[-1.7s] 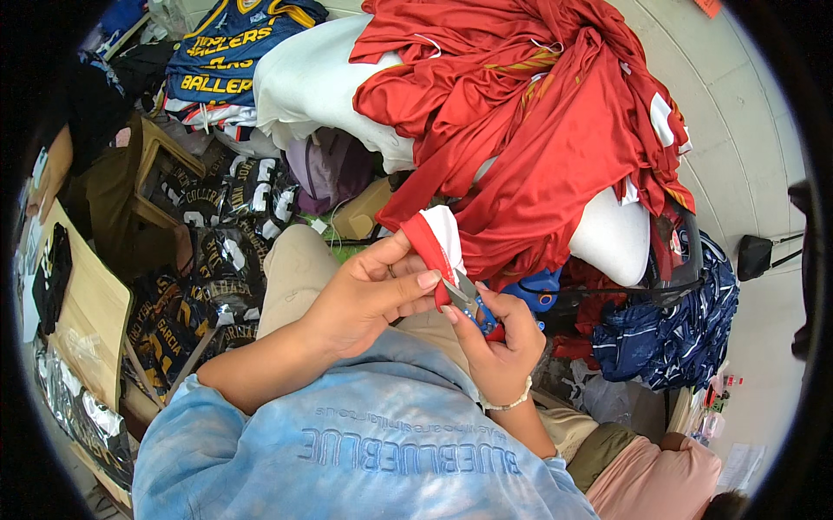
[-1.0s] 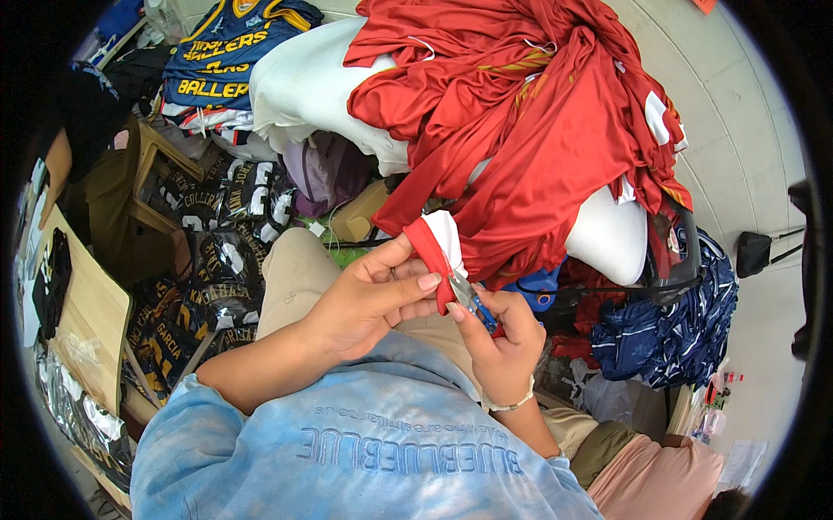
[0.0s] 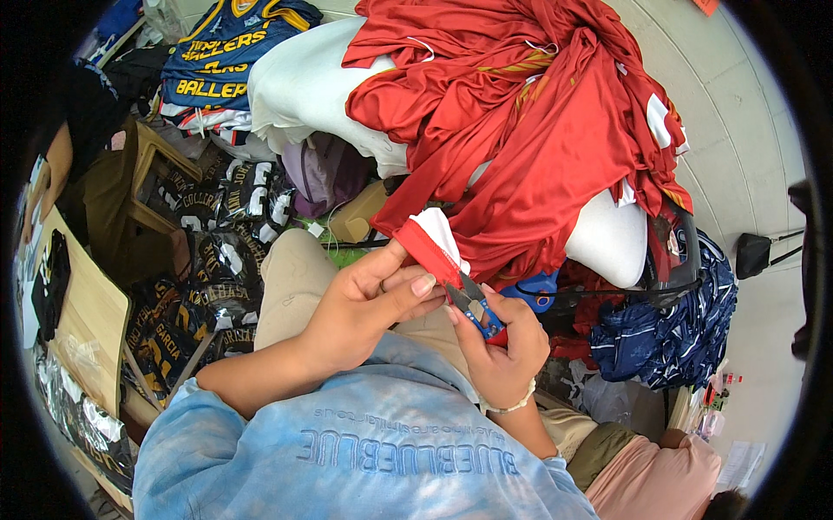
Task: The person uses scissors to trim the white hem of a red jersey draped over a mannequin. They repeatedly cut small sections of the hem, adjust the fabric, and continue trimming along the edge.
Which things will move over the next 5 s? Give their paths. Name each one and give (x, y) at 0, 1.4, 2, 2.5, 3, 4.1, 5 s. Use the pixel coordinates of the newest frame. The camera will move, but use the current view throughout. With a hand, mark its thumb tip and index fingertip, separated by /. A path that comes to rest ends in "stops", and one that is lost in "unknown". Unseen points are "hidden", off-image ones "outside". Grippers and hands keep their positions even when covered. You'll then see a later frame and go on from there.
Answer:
blue and red thread snips: (478, 311) (485, 316) (472, 318) (473, 318) (474, 318) (499, 315) (494, 310)
left hand: (425, 285)/(437, 233) (428, 283)/(435, 228) (422, 282)/(431, 233) (426, 286)/(433, 233) (428, 283)/(444, 234) (424, 261)/(437, 213) (424, 267)/(431, 217)
right hand: (453, 312)/(484, 298) (460, 318)/(490, 302) (443, 326)/(475, 304) (446, 328)/(479, 303) (455, 336)/(478, 295) (467, 326)/(494, 297) (469, 321)/(498, 291)

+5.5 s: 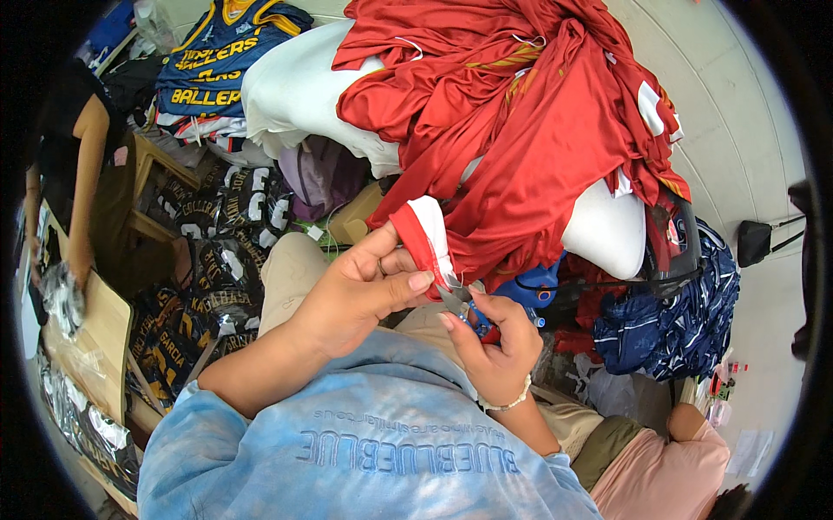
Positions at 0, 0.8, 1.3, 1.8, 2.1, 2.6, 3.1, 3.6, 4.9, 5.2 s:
blue and red thread snips: (467, 309) (507, 272) (497, 277) (469, 322) (467, 326) (465, 331) (480, 279) (475, 317) (459, 299) (492, 278)
red jersey with white-lined cuff: (424, 239) (427, 246) (432, 263) (423, 254) (425, 256) (426, 257) (428, 300) (427, 252) (394, 289) (413, 319)
left hand: (425, 276)/(427, 217) (427, 274)/(433, 223) (416, 273)/(436, 236) (415, 273)/(431, 229) (416, 278)/(431, 233) (417, 279)/(432, 236) (414, 303)/(444, 281) (424, 280)/(436, 234) (376, 236)/(397, 251) (380, 273)/(403, 312)
right hand: (440, 320)/(473, 300) (489, 290)/(503, 269) (472, 283)/(468, 267) (440, 333)/(476, 312) (442, 334)/(474, 316) (439, 341)/(468, 319) (458, 299)/(449, 264) (430, 316)/(459, 303) (421, 310)/(442, 305) (469, 295)/(480, 286)

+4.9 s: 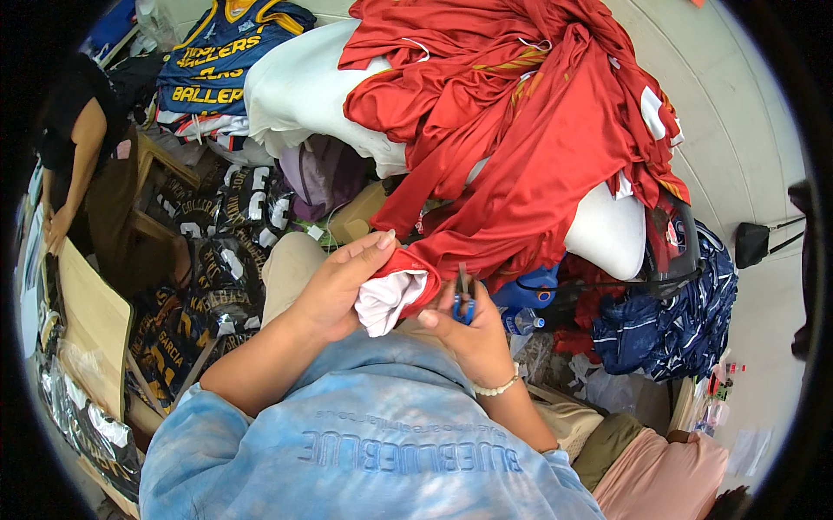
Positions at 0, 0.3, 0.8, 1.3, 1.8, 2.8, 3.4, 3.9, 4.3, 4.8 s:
blue and red thread snips: (465, 299) (498, 278) (503, 272) (478, 298) (473, 302) (469, 299) stops
red jersey with white-lined cuff: (401, 289) (421, 318) (428, 239) (423, 228) (421, 225) (417, 228) stops
left hand: (383, 236)/(404, 251) (388, 273)/(410, 311) (401, 231)/(428, 206) (425, 257)/(419, 195) (431, 274)/(414, 190) (430, 281)/(411, 193) (427, 263)/(423, 203) (425, 269)/(420, 205) (427, 276)/(422, 209) (428, 280)/(422, 210)
right hand: (427, 310)/(448, 305) (475, 295)/(486, 286) (471, 276)/(480, 262) (450, 311)/(472, 283) (446, 316)/(478, 287) (447, 305)/(473, 289) (435, 303)/(452, 289) (437, 311)/(472, 289) stops

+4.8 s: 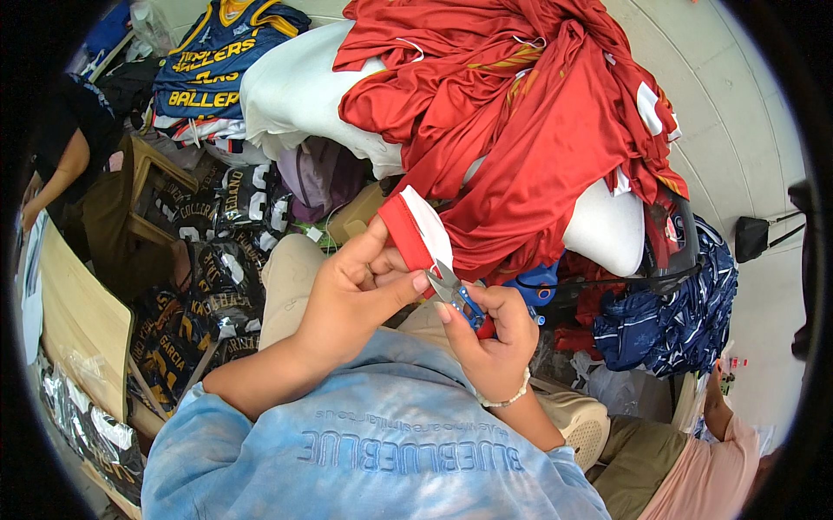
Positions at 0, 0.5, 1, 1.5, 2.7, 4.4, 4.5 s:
left hand: (426, 281)/(419, 211) (431, 279)/(421, 210) (420, 260)/(414, 199) unknown
right hand: (437, 313)/(467, 293) (444, 299)/(464, 286) (451, 302)/(471, 290) (439, 310)/(472, 291) (444, 308)/(455, 297) (437, 319)/(457, 307) (436, 317)/(454, 306)

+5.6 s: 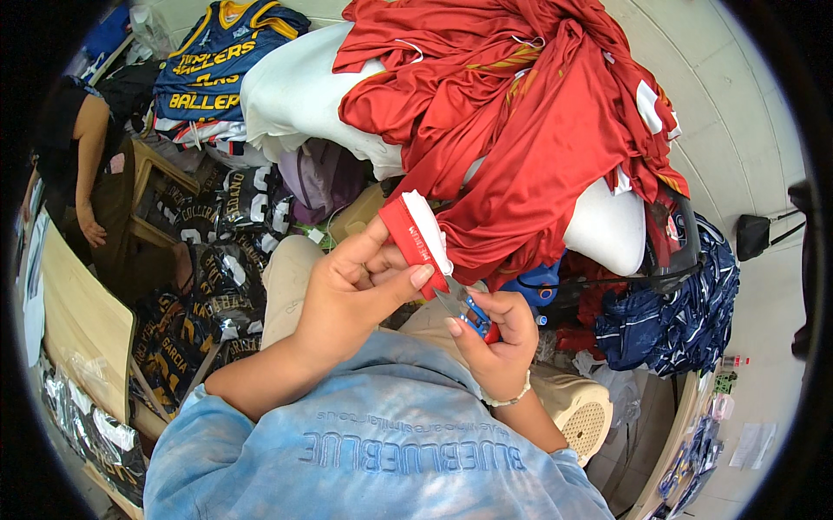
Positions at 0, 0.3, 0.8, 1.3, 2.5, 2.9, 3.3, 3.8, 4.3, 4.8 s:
right hand: (441, 327)/(470, 296) (439, 322)/(470, 292) (440, 317)/(470, 292) (443, 306)/(460, 298) (440, 317)/(465, 297) (442, 313)/(462, 302) (437, 319)/(468, 295) (442, 308)/(469, 295) (445, 315)/(462, 295) (441, 315)/(468, 290)

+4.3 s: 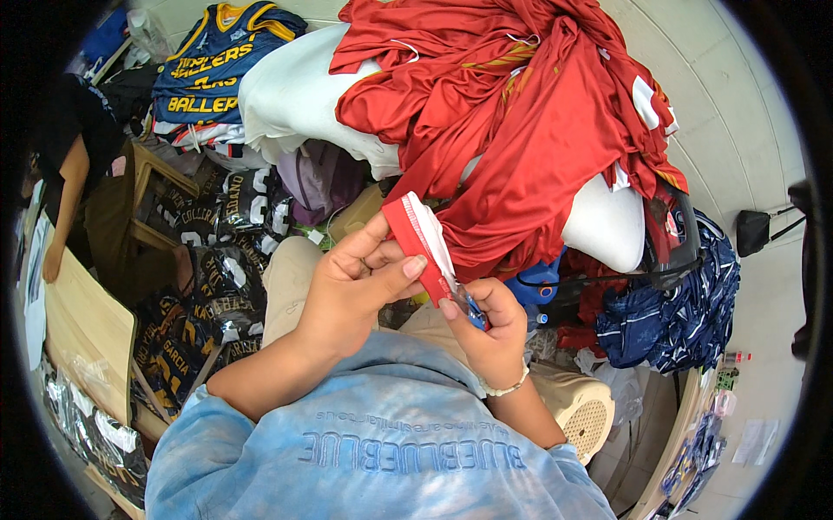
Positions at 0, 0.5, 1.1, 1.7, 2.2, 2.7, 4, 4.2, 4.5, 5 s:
blue and red thread snips: (470, 308) (469, 303) (464, 306) (465, 301) (464, 298) (466, 291) (575, 267) (591, 282) (468, 286) (466, 280)
red jersey with white-lined cuff: (420, 243) (420, 239) (413, 233) (413, 234) (415, 237) (414, 236) (434, 261) (429, 268) (412, 285) (413, 270)
left hand: (417, 262)/(412, 204) (424, 276)/(419, 208) (428, 280)/(415, 206) (419, 273)/(405, 201) (423, 279)/(407, 204) (428, 282)/(412, 205) (419, 295)/(427, 279) (410, 293)/(412, 271) (392, 295)/(391, 259) (361, 269)/(359, 252)
right hand: (443, 313)/(460, 293) (439, 313)/(467, 287) (434, 311)/(455, 296) (435, 311)/(466, 288) (436, 308)/(464, 284) (442, 304)/(465, 280) (550, 263)/(546, 255) (601, 255)/(584, 244) (446, 285)/(435, 272) (442, 281)/(458, 267)

